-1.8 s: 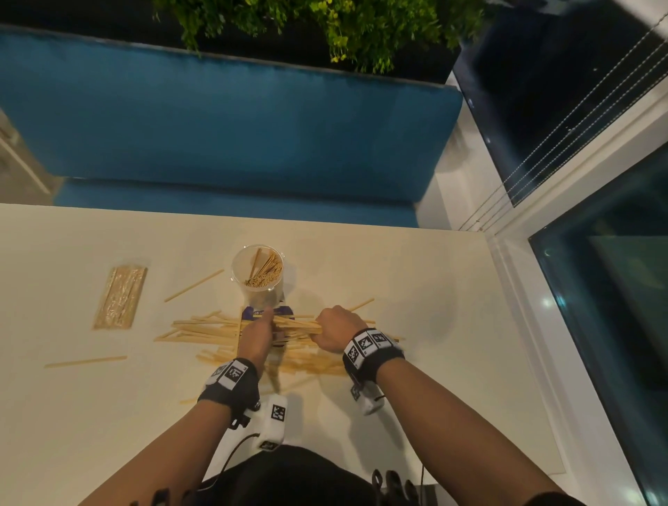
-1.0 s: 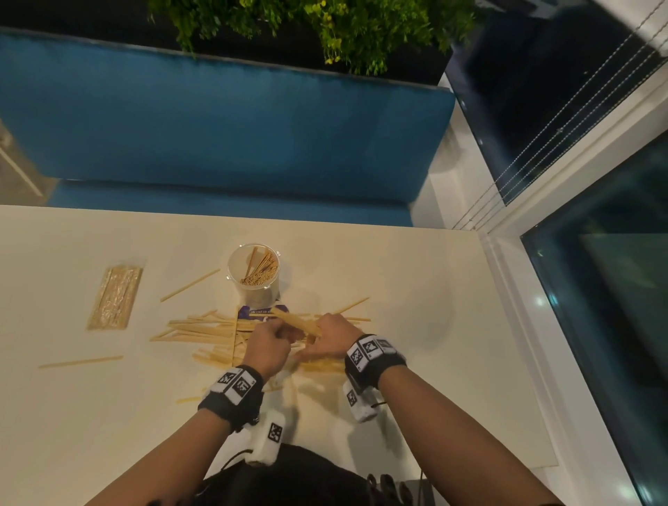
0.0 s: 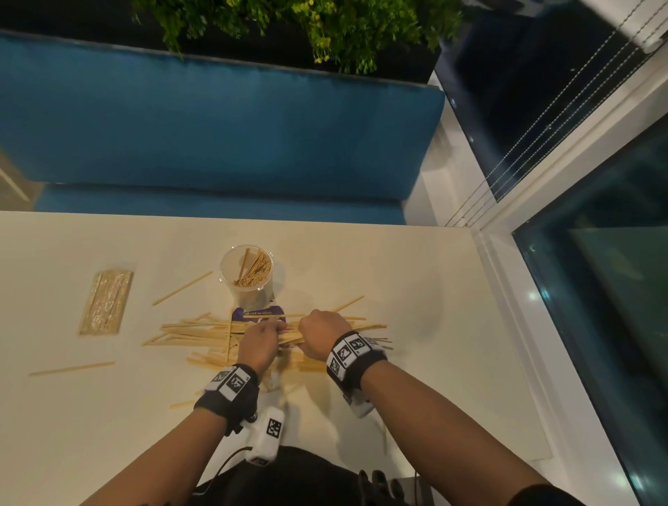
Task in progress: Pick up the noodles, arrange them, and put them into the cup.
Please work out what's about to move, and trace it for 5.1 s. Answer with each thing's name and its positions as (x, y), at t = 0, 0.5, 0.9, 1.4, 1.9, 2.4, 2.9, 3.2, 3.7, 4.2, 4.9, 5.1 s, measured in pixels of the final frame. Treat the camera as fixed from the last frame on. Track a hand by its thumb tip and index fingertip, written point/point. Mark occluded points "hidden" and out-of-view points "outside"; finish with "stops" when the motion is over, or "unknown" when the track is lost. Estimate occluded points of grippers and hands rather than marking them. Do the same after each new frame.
bundle of dry noodles: (308, 335) (308, 332) (295, 319) (328, 288) (313, 289) (308, 292) (312, 292) (296, 307) (284, 329) (243, 281) (257, 259) (238, 266)
left hand: (274, 322)/(292, 329) (270, 309)/(294, 323) (257, 299)/(285, 310) (311, 306)/(330, 312) (311, 311)/(329, 305) (303, 284)/(327, 286) (300, 291)/(311, 303) (292, 298)/(297, 312) (266, 311)/(273, 327) (217, 269)/(222, 285) (226, 274)/(221, 247) (239, 291)/(230, 249)
right hand: (303, 339)/(313, 334) (296, 336)/(291, 327) (287, 324)/(290, 325) (319, 247)/(320, 275) (287, 261)/(302, 276) (287, 271)/(289, 299) (281, 280)/(302, 271) (304, 280)/(301, 272) (305, 322)/(302, 316) (266, 269)/(263, 264) (284, 248)/(282, 244) (249, 254)/(245, 251)

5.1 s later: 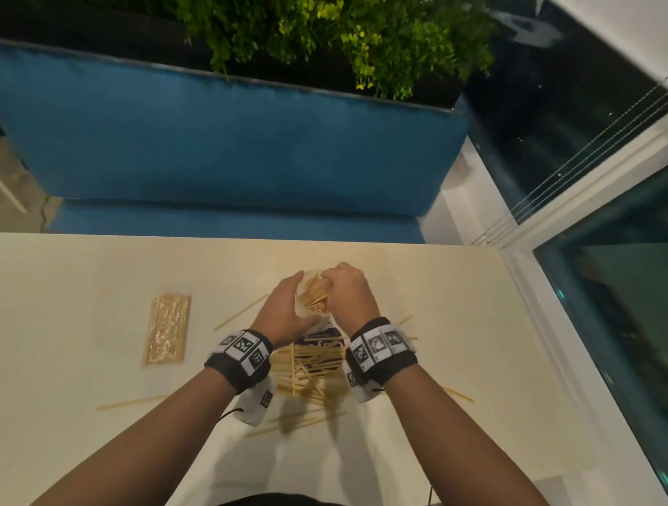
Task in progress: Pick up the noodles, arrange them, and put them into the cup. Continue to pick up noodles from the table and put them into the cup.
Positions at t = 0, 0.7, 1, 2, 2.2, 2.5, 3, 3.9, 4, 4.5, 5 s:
bundle of dry noodles: hidden hidden hidden hidden hidden hidden (385, 360) (375, 356) (369, 359) (371, 378) (369, 375)
single dry noodle: (402, 321) (402, 321) (402, 321) (402, 321) (402, 321) (402, 321) (402, 321) (402, 321) (401, 326) (393, 339) (401, 338)
left hand: (322, 319)/(306, 276) (314, 311)/(302, 272) (314, 312)/(302, 272) (355, 394)/(354, 397) (369, 398)/(370, 400) (373, 395)/(373, 401) (365, 387)/(363, 395) (356, 388)/(353, 387) (352, 393)/(348, 388) (351, 387)/(350, 388) (344, 372)/(342, 374)
right hand: (328, 282)/(321, 278) (314, 304)/(322, 278) (317, 301)/(331, 276) (453, 427)/(447, 417) (448, 425)/(445, 418) (451, 448)/(452, 435) (407, 379)/(401, 376) (375, 372)/(383, 344) (373, 393)/(377, 333) (385, 377)/(379, 371) (381, 375)/(383, 374)

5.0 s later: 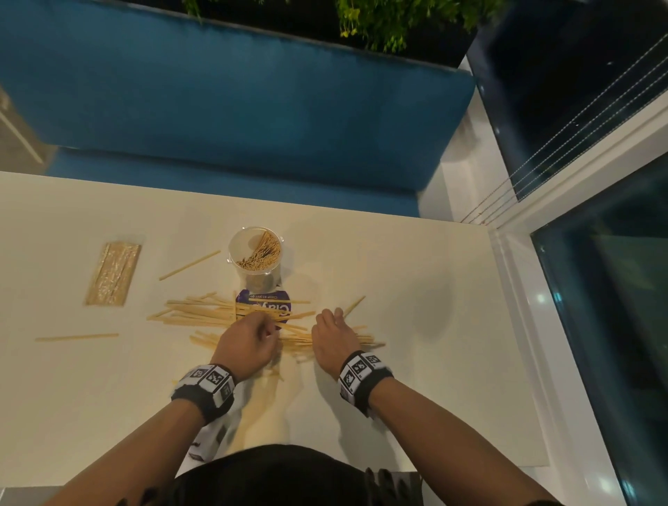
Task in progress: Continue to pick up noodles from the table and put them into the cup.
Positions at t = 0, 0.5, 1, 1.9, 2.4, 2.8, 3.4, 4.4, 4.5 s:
bundle of dry noodles: (311, 340) (307, 329) (306, 328) (297, 321) (338, 275) (319, 291) (318, 287) (271, 308) (263, 289)
left hand: (276, 332)/(272, 333) (272, 305)/(284, 319) (285, 306)/(293, 324) (271, 280)/(298, 295) (313, 294)/(335, 302) (319, 281)/(344, 288) (315, 284)/(318, 302) (258, 290)/(262, 306) (247, 267)/(255, 287)
right hand: (321, 341)/(326, 341) (328, 333)/(314, 326) (305, 330)/(315, 330) (281, 323)/(274, 313) (334, 236)/(332, 275) (300, 255)/(306, 284) (301, 260)/(337, 241) (289, 306)/(286, 297) (286, 287)/(282, 279)

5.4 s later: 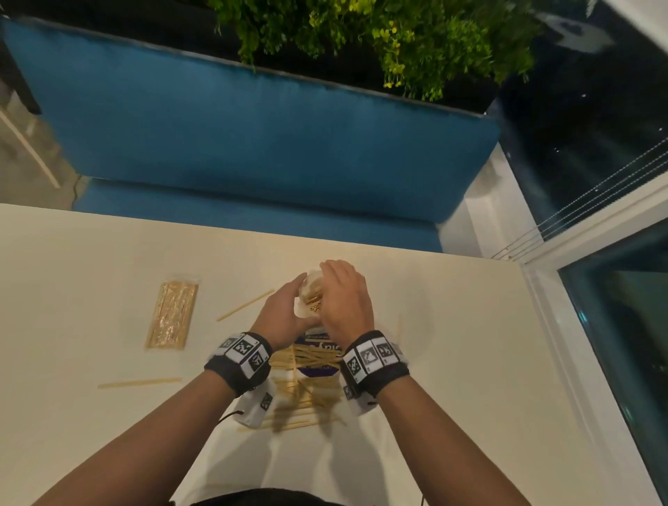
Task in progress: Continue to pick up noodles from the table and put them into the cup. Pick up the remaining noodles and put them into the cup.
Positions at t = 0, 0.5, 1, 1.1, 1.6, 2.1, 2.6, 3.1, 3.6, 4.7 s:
bundle of dry noodles: (297, 357) (297, 357) (297, 357) (297, 357) (297, 357) (297, 357) (297, 357) (274, 367) (267, 397) (296, 410)
left hand: (326, 317)/(311, 274) (324, 317)/(308, 275) (311, 316)/(308, 274) (318, 316)/(310, 276) (322, 321)/(310, 275) (284, 408)/(275, 408) (271, 394)/(267, 399) (266, 420)/(259, 403) (257, 407)/(249, 402) (245, 404)/(248, 395)
right hand: (323, 290)/(323, 269) (323, 305)/(327, 273) (307, 307)/(310, 282) (319, 302)/(319, 285) (319, 311)/(322, 282) (318, 410)/(324, 400) (311, 379)/(314, 382) (293, 382)/(300, 381) (278, 417)/(285, 370) (275, 398)/(274, 389)

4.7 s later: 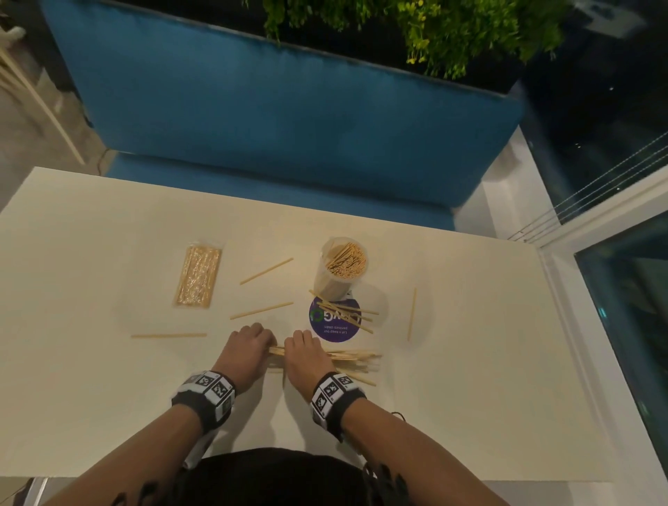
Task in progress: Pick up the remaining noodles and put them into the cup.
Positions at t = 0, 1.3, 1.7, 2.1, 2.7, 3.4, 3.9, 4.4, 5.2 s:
bundle of dry noodles: (318, 357) (307, 288) (335, 280) (331, 280) (365, 305) (368, 322) (382, 329) (342, 342) (341, 381)
small bunch of dry noodles: hidden hidden hidden hidden (330, 359) (330, 359) (330, 359) (330, 359) (317, 373)
single dry noodle: (267, 270) (267, 270) (267, 270) (267, 270) (267, 270) (273, 268) (297, 316) hidden hidden
left hand: (266, 360)/(269, 351) (261, 295)/(286, 311) (317, 308)/(335, 313) (319, 302)/(338, 299) (270, 317)/(267, 303) (263, 299)/(265, 284) (280, 324)/(282, 324) (218, 350)/(225, 332) (290, 355)/(288, 354)
right hand: (294, 356)/(293, 348) (293, 279)/(305, 307) (331, 247)/(331, 282) (313, 257)/(317, 268) (359, 306)/(357, 312) (357, 328)/(362, 322) (385, 343)/(385, 338) (341, 354)/(342, 345) (337, 383)/(342, 372)

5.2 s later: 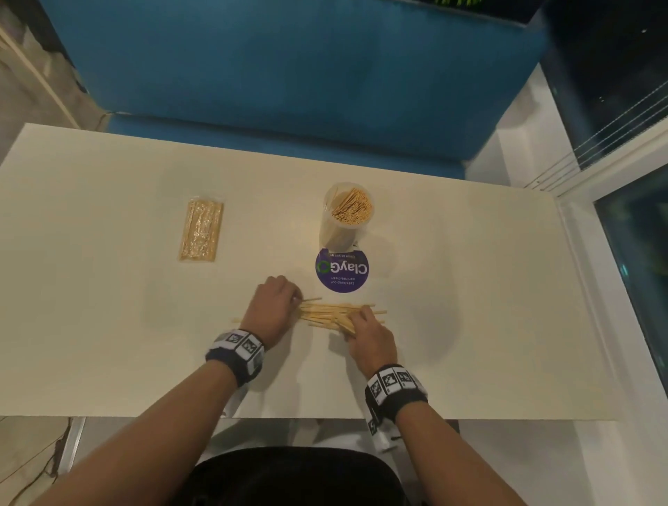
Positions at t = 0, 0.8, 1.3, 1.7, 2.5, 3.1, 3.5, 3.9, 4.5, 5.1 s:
bundle of dry noodles: (349, 326) (361, 317) (367, 313) (368, 300) (309, 321) (310, 298) (309, 289) (298, 293) (303, 293) (303, 285)
small bunch of dry noodles: (324, 315) (322, 312) (333, 310) (326, 310) (307, 317) (308, 294) (308, 283) (298, 286) (302, 286) (303, 278)
left hand: (297, 304)/(295, 303) (292, 319)/(289, 321) (310, 319)/(308, 320) (306, 338)/(296, 304) (293, 328)/(299, 317) (288, 276)/(295, 281) (289, 267)/(292, 278) (280, 265)/(282, 267) (293, 276)/(301, 280) (290, 254)/(308, 271)
right hand: (345, 332)/(350, 321) (347, 323)/(355, 315) (358, 320)/(363, 321) (359, 310)/(369, 309) (328, 325)/(323, 311) (326, 314)/(326, 295) (327, 302)/(325, 288) (317, 295)/(313, 288) (307, 295)/(317, 298) (303, 287)/(308, 287)

